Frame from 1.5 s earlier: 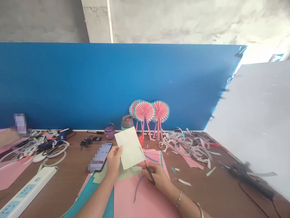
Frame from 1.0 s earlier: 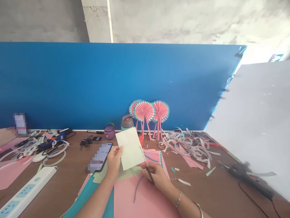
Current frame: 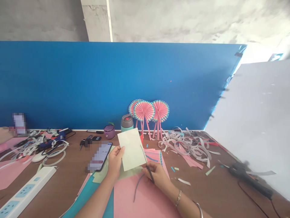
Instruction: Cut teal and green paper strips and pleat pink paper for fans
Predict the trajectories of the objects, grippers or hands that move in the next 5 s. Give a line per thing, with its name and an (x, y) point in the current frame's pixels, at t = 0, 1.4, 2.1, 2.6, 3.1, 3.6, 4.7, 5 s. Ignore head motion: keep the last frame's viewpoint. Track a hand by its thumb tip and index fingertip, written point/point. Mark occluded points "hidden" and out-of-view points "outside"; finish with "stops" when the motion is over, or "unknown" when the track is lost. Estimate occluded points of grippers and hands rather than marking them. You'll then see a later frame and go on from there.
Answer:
pale green paper sheet: (132, 150) (134, 150) (135, 153) (138, 155) stops
left hand: (126, 147)/(125, 148) (127, 148)/(128, 148) (129, 150)/(129, 152) (132, 152)/(131, 153) (132, 152)/(132, 153) (133, 151)/(132, 153) (133, 152)/(133, 152) (132, 152)/(133, 156)
right hand: (141, 170)/(142, 170) (141, 169)/(142, 169) (142, 172)/(141, 166) (145, 170)/(142, 162) (144, 168)/(143, 163) (144, 168)/(143, 163) (147, 170)/(143, 165) (145, 168)/(144, 165)

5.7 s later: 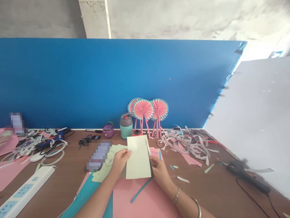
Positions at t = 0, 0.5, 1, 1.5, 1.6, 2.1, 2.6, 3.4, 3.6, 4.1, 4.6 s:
pale green paper sheet: (138, 157) (139, 159) (140, 159) (141, 160) (141, 160) (141, 163) (129, 147) (126, 146) stops
black-handled scissors: (150, 161) (151, 161) (151, 161) (152, 162) (152, 162) (152, 163) (148, 163) (145, 167) stops
left hand: (133, 152)/(133, 155) (134, 152)/(135, 155) (135, 153)/(136, 155) (136, 155)/(137, 156) (135, 155)/(137, 156) (137, 156)/(137, 160) (122, 145)/(123, 148) (120, 144)/(121, 145) stops
right hand: (144, 164)/(143, 162) (146, 164)/(143, 161) (145, 163)/(143, 162) (146, 163)/(144, 160) (145, 162)/(144, 160) (147, 163)/(145, 161) (142, 167)/(143, 165) (141, 174)/(140, 171) stops

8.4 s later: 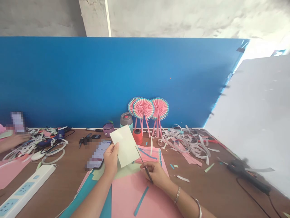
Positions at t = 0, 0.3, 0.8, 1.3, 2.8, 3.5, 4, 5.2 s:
pale green paper sheet: (126, 146) (127, 147) (128, 147) (130, 148) (132, 150) (134, 151) stops
left hand: (119, 144)/(121, 146) (121, 144)/(123, 146) (121, 145)/(123, 147) (124, 145)/(125, 148) (126, 147)/(126, 153) (127, 147)/(125, 156) (128, 148)/(127, 155) (129, 148)/(131, 154)

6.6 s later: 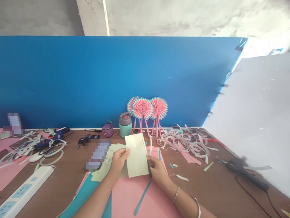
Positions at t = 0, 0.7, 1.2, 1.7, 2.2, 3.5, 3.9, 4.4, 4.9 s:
pale green paper sheet: (137, 156) (138, 156) (139, 158) (139, 158) (139, 159) (140, 160) (135, 154) (134, 153) (125, 145)
left hand: (131, 150)/(131, 156) (132, 151)/(133, 156) (134, 152)/(135, 155) (134, 153)/(135, 156) (134, 153)/(135, 156) (136, 154)/(136, 159) (129, 149)/(130, 154) (128, 149)/(129, 154) (123, 145)/(124, 144)
right hand: (142, 167)/(141, 164) (145, 167)/(141, 163) (144, 166)/(142, 162) (144, 164)/(143, 162) (144, 164)/(143, 162) (146, 162)/(143, 161) (144, 159)/(144, 160) (143, 165)/(143, 159) (141, 166)/(141, 165)

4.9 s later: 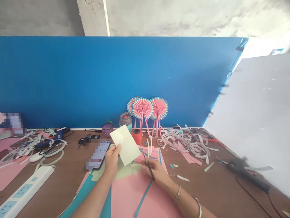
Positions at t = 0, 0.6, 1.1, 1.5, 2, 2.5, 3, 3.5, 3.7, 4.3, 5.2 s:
pale green paper sheet: (126, 145) (125, 145) (125, 145) (125, 145) (125, 146) (125, 145) (125, 146) (125, 146) (125, 146) (125, 146) (130, 148)
left hand: (123, 145)/(124, 144) (121, 145)/(122, 143) (122, 145)/(123, 145) (122, 145)/(123, 144) (122, 145)/(123, 144) (122, 145)/(123, 144) (122, 145)/(123, 145) (122, 145)/(123, 145) (122, 145)/(123, 145) (122, 145)/(123, 145) (127, 148)/(128, 148)

